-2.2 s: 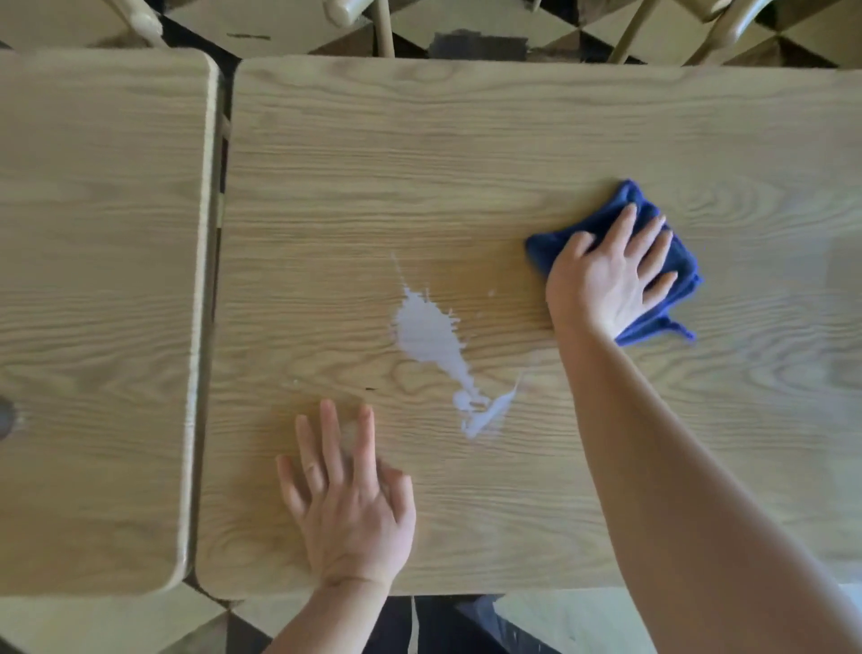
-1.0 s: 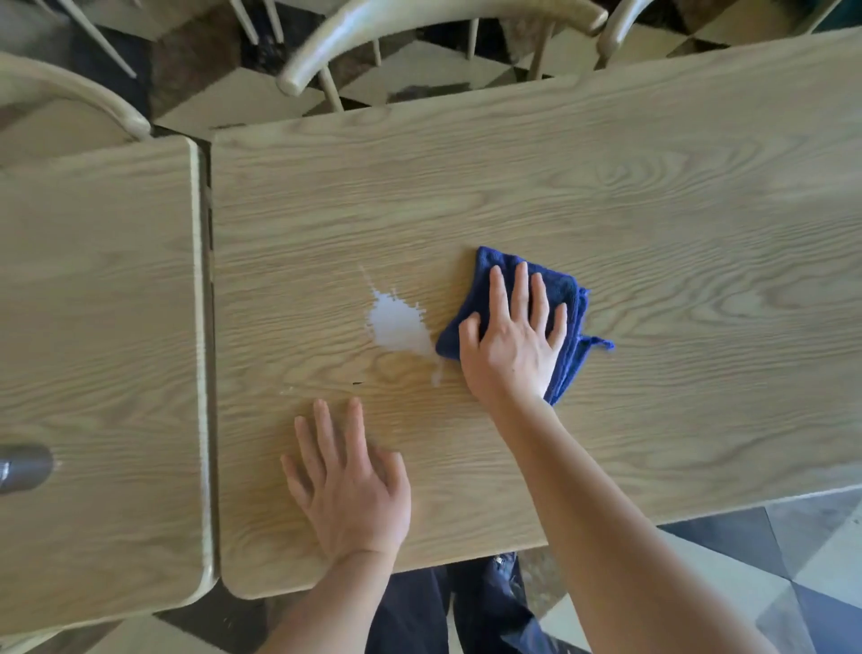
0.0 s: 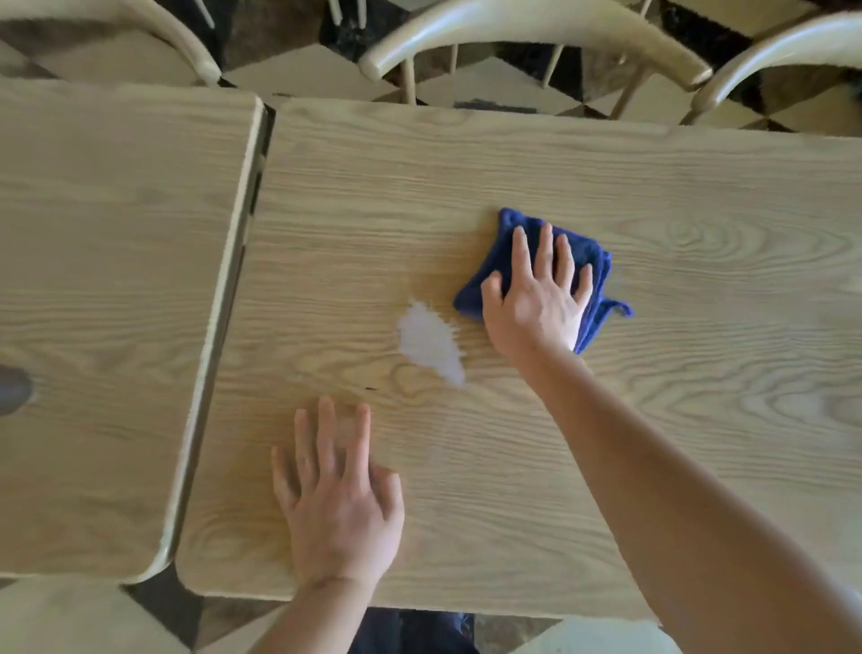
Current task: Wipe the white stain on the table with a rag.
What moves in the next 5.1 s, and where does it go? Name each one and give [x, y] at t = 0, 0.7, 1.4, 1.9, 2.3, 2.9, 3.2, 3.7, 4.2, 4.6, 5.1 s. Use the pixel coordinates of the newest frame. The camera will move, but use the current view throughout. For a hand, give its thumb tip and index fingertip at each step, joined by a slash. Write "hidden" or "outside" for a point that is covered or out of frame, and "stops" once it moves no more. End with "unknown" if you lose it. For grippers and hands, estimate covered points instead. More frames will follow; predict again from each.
blue rag: [536, 276] [301, 301] [507, 416] [546, 324] [284, 282] [567, 376] [657, 350] [356, 348] [664, 348] [616, 488] [712, 338]
left hand: [376, 473]/[356, 412] [369, 474]/[351, 417] [372, 474]/[358, 418] [304, 510]/[287, 438] [300, 512]/[284, 445] [301, 509]/[288, 440] [301, 506]/[287, 440] [298, 507]/[285, 444] stops
right hand: [498, 277]/[525, 237] [285, 336]/[262, 291] [467, 437]/[500, 381] [507, 328]/[539, 286] [238, 303]/[257, 253] [531, 399]/[554, 347] [619, 334]/[665, 303] [311, 378]/[321, 321] [627, 361]/[653, 317] [567, 486]/[623, 459] [675, 334]/[718, 304]

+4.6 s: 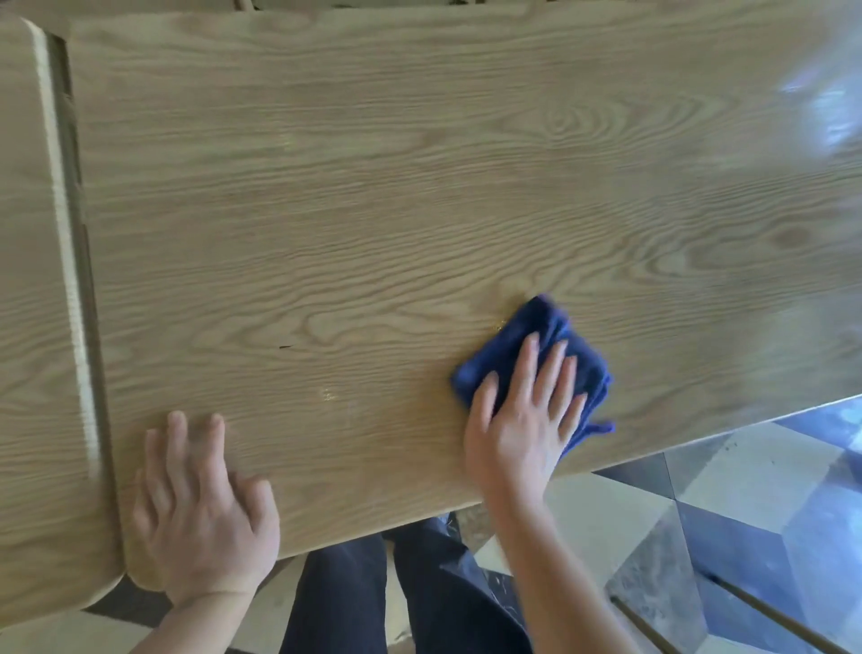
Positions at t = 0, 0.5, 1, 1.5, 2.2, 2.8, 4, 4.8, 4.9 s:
blue rag: [536, 373] [595, 219] [317, 367] [603, 293] [414, 460] [334, 209] [703, 411] outside outside
left hand: [243, 486]/[206, 425] [244, 485]/[206, 423] [237, 482]/[204, 425] [236, 485]/[203, 424] [228, 481]/[204, 422] [238, 484]/[209, 427] [451, 435]/[417, 376] [791, 366]/[778, 315] [808, 349]/[790, 295]
right hand: [495, 385]/[538, 347] [566, 223]/[598, 186] [270, 411]/[262, 345] [579, 312]/[607, 266] [396, 508]/[388, 441] [311, 236]/[321, 179] [623, 434]/[627, 378] [850, 333]/[855, 295] outside

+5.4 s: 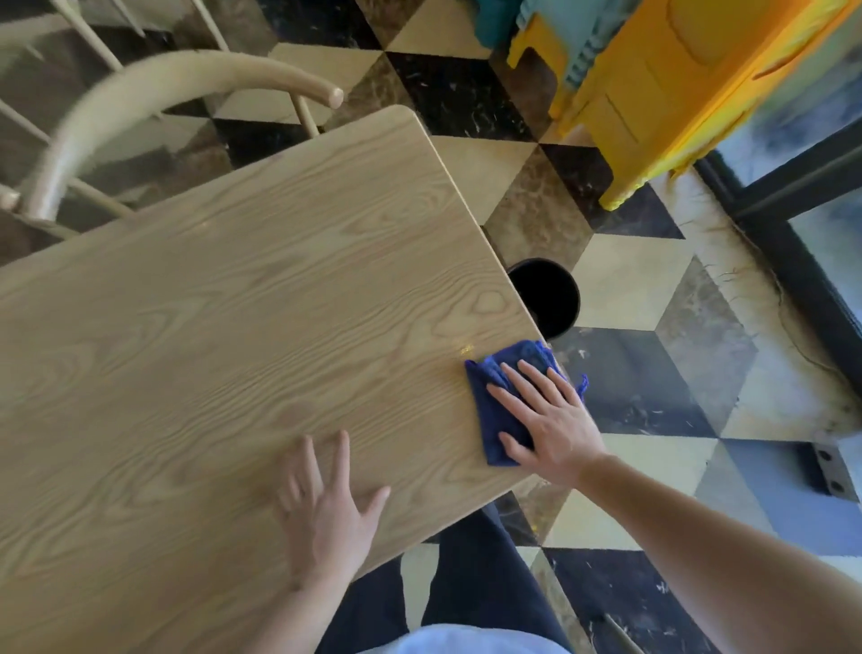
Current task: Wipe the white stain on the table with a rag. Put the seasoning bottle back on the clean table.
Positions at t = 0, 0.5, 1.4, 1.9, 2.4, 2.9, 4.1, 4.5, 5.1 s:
left hand: [387, 491]/[339, 439] [377, 519]/[363, 491] outside outside outside outside outside outside outside
right hand: [503, 434]/[495, 384] [503, 440]/[494, 401] [438, 612]/[447, 634] outside outside outside outside outside outside

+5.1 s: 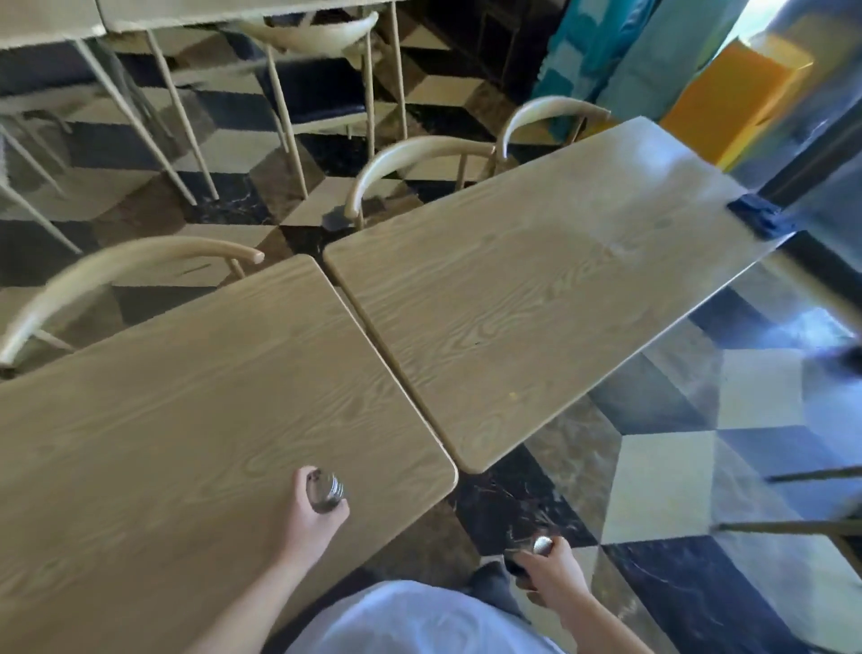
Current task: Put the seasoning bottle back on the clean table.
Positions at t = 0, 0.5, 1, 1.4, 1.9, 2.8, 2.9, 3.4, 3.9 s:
seasoning shaker with metal lid: [531, 553] [677, 647] [731, 596] [800, 479] [821, 384] [696, 268] [688, 267] [647, 244] [632, 223]
seasoning shaker with metal lid: [323, 491] [537, 509] [628, 455] [664, 376] [675, 337] [621, 311] [612, 311] [595, 294] [565, 264]
left hand: [348, 507]/[327, 482] [568, 545]/[545, 513] [655, 484]/[640, 464] [686, 391]/[675, 377] [707, 349]/[691, 334] [648, 306]/[635, 297] [638, 301]/[617, 295] [618, 285]/[596, 280] [584, 254]/[567, 248]
right hand: [508, 558]/[534, 553] [671, 640]/[675, 651] [724, 588]/[733, 601] [785, 467]/[800, 483] [820, 381]/[822, 380] [706, 271]/[702, 262] [697, 269]/[692, 261] [657, 245]/[646, 232] [640, 226]/[631, 208]

